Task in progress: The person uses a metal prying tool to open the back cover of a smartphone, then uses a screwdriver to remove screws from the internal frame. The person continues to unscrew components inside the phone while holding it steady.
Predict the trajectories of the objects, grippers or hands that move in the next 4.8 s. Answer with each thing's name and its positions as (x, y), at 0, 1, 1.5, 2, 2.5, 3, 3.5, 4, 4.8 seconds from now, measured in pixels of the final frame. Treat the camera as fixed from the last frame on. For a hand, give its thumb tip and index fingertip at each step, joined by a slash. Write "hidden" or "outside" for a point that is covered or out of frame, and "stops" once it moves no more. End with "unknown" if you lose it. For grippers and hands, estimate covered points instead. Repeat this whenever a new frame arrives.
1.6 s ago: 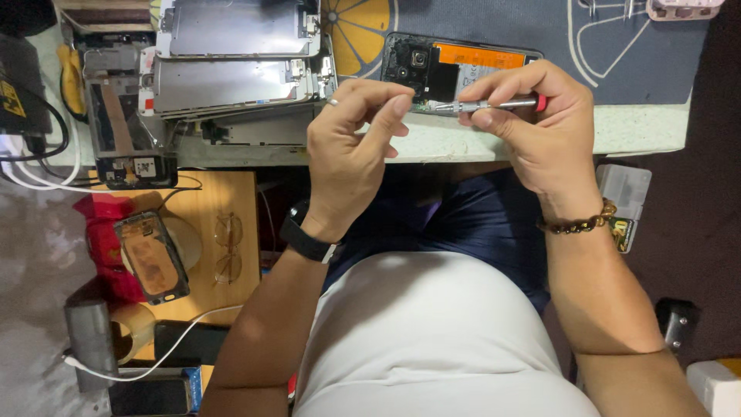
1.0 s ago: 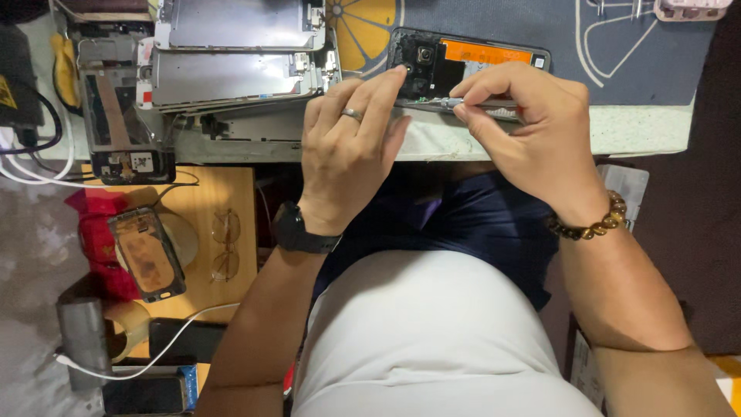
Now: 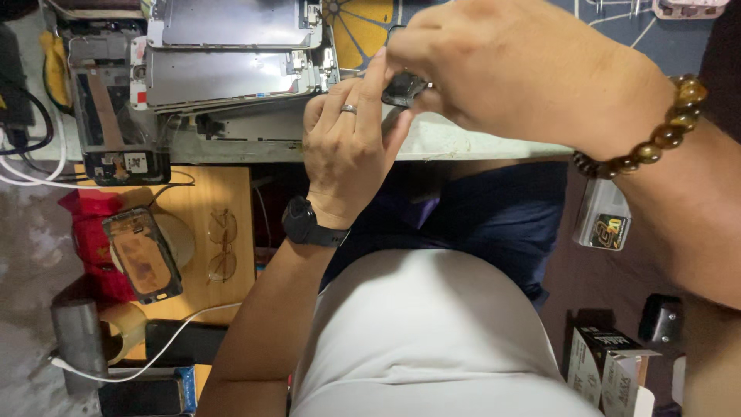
opened smartphone with orange battery tab: (408, 83) (401, 86) (408, 71) (467, 69) (467, 72) (465, 74) (467, 72) (462, 69) (414, 65)
silver precision screwdriver with red cap: (426, 86) (426, 85) (426, 85) (479, 93) (437, 117) (438, 120) (478, 111) (482, 103) (442, 69)
left hand: (406, 112)/(378, 52) (406, 111)/(376, 51) (406, 111)/(379, 52) (400, 115)/(386, 65) (400, 113)/(382, 61) (402, 113)/(383, 61) (401, 112)/(391, 71) (413, 111)/(408, 94) (414, 108)/(408, 93)
right hand: (418, 97)/(402, 76) (410, 93)/(395, 74) (425, 100)/(415, 77) (480, 104)/(480, 97) (454, 137)/(446, 133) (450, 140)/(443, 131) (481, 120)/(482, 110) (483, 102)/(488, 97) (437, 82)/(446, 64)

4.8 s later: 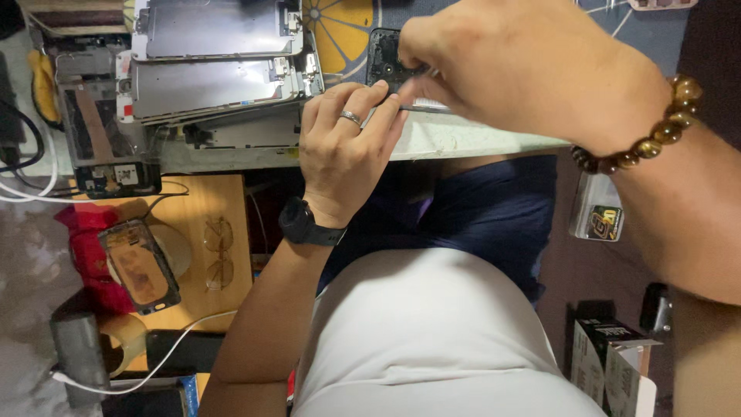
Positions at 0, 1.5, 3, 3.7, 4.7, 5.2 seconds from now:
opened smartphone with orange battery tab: (399, 70) (407, 69) (462, 73) (435, 81) (429, 96) (428, 95)
silver precision screwdriver with red cap: (424, 74) (427, 82) (547, 91) (590, 53) (508, 5) outside
left hand: (400, 112)/(394, 98) (401, 111)/(394, 97) (429, 101)/(430, 75) (447, 121)/(442, 56) (453, 125)/(451, 67) (454, 126)/(450, 67)
right hand: (419, 87)/(427, 69) (427, 101)/(426, 72) (540, 86)/(556, 82) (587, 58)/(597, 52) (494, 18)/(506, 4) (465, 9)/outside

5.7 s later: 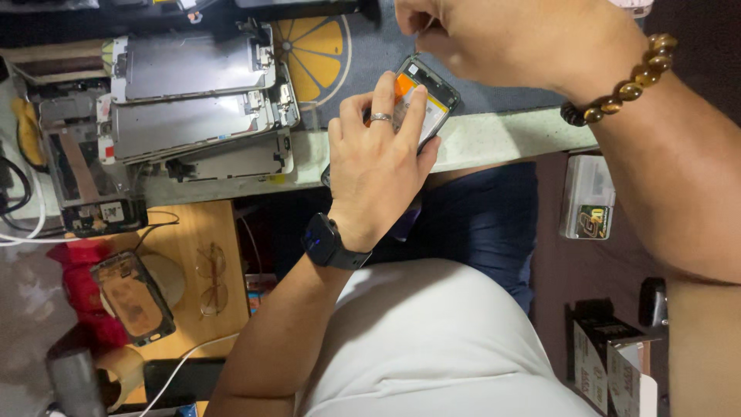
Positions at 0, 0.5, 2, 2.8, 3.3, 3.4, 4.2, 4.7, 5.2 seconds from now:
opened smartphone with orange battery tab: (403, 116) (403, 114) (403, 118) (406, 118) (423, 132) (422, 135) (428, 140) stops
silver precision screwdriver with red cap: (430, 22) (455, 13) hidden (430, 16) (406, 43) (410, 36) (466, 55) (480, 90) (476, 94)
left hand: (431, 140)/(420, 86) (432, 139)/(421, 85) (431, 138)/(419, 86) (438, 138)/(418, 84) (446, 134)/(415, 85) (447, 130)/(413, 85) (413, 120)/(411, 110) (413, 101)/(409, 84) (419, 104)/(421, 89)
right hand: (426, 44)/(421, 28) (434, 36)/(446, 27) unknown

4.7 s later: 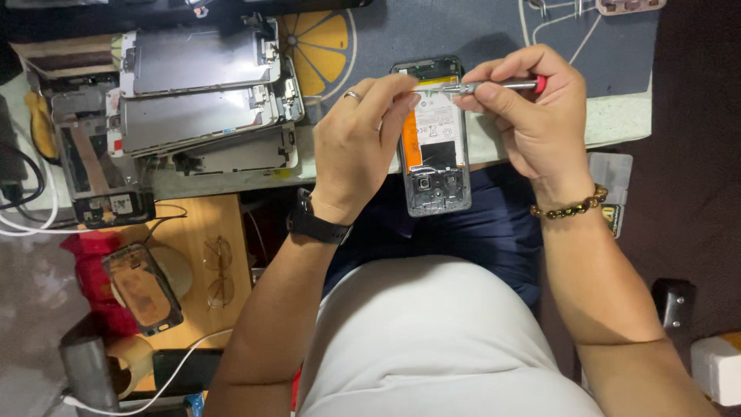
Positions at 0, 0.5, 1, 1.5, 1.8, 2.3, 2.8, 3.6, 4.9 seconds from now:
silver precision screwdriver with red cap: (479, 87) (475, 91) (470, 72) (437, 63) (403, 65) (407, 66) (411, 63) (452, 59) (480, 73)
left hand: (411, 98)/(407, 81) (417, 101)/(419, 86) (421, 119)/(412, 114) (415, 121)/(408, 116) (414, 122)/(407, 117) (415, 120)/(408, 115) (415, 118)/(408, 113) (409, 111)/(401, 96) (405, 96)/(394, 76)
right hand: (486, 85)/(500, 72) (468, 88)/(482, 81) (464, 76)/(473, 70) (432, 72)/(435, 61) (401, 66)/(402, 51) (406, 60)/(418, 43) (410, 68)/(413, 52) (458, 70)/(450, 60) (481, 75)/(490, 74)

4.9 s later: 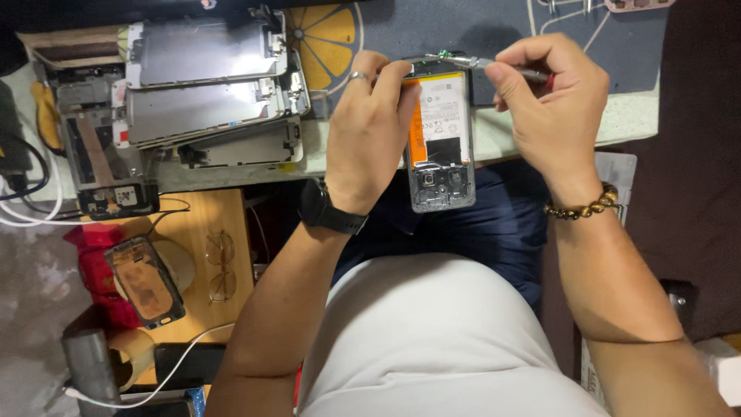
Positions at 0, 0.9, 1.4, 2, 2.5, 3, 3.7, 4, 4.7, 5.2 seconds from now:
silver precision screwdriver with red cap: (491, 66) (479, 97) (489, 81) (473, 60) (477, 56) (439, 60) (445, 53) (439, 57) hidden hidden
left hand: (415, 89)/(405, 69) (422, 72)/(416, 73) (418, 89)/(419, 59) (419, 94)/(417, 79) (420, 95)/(418, 81) (420, 97)/(418, 81) (417, 99)/(416, 81) (419, 98)/(416, 81) stops
right hand: (491, 68)/(501, 68) (467, 98)/(478, 89) (489, 88)/(490, 81) (484, 60)/(480, 61) (483, 58)/(484, 57) (444, 55)/(469, 44) (435, 48)/(447, 28) (428, 41)/(448, 34) (437, 50)/(457, 39) (442, 61)/(449, 40)

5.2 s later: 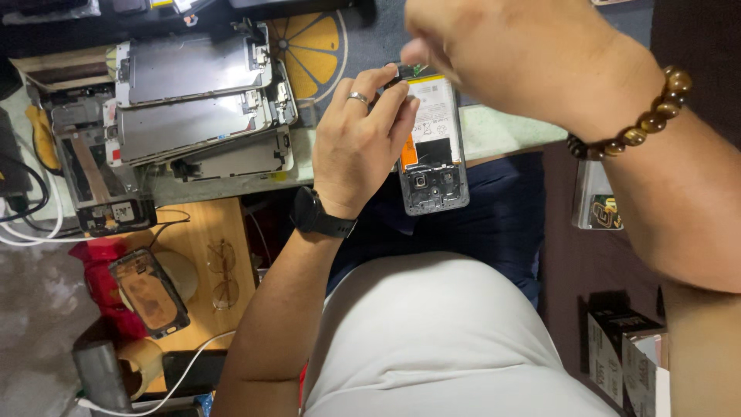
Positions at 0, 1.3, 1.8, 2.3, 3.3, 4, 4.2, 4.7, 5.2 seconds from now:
silver precision screwdriver with red cap: hidden (496, 89) (486, 95) (484, 96) (502, 58) (457, 47) (455, 47) (431, 49) (408, 51)
left hand: (410, 103)/(402, 88) (414, 81)/(411, 76) (418, 72)/(404, 65) (432, 82)/(426, 73) (419, 103)/(410, 85) stops
right hand: (425, 67)/(430, 46) (490, 93)/(503, 84) (483, 100)/(494, 87) (479, 103)/(490, 92) (494, 57)/(513, 41) (456, 49)/(462, 39) (453, 50)/(458, 40) (408, 61)/(417, 48) (395, 55)/(407, 37)

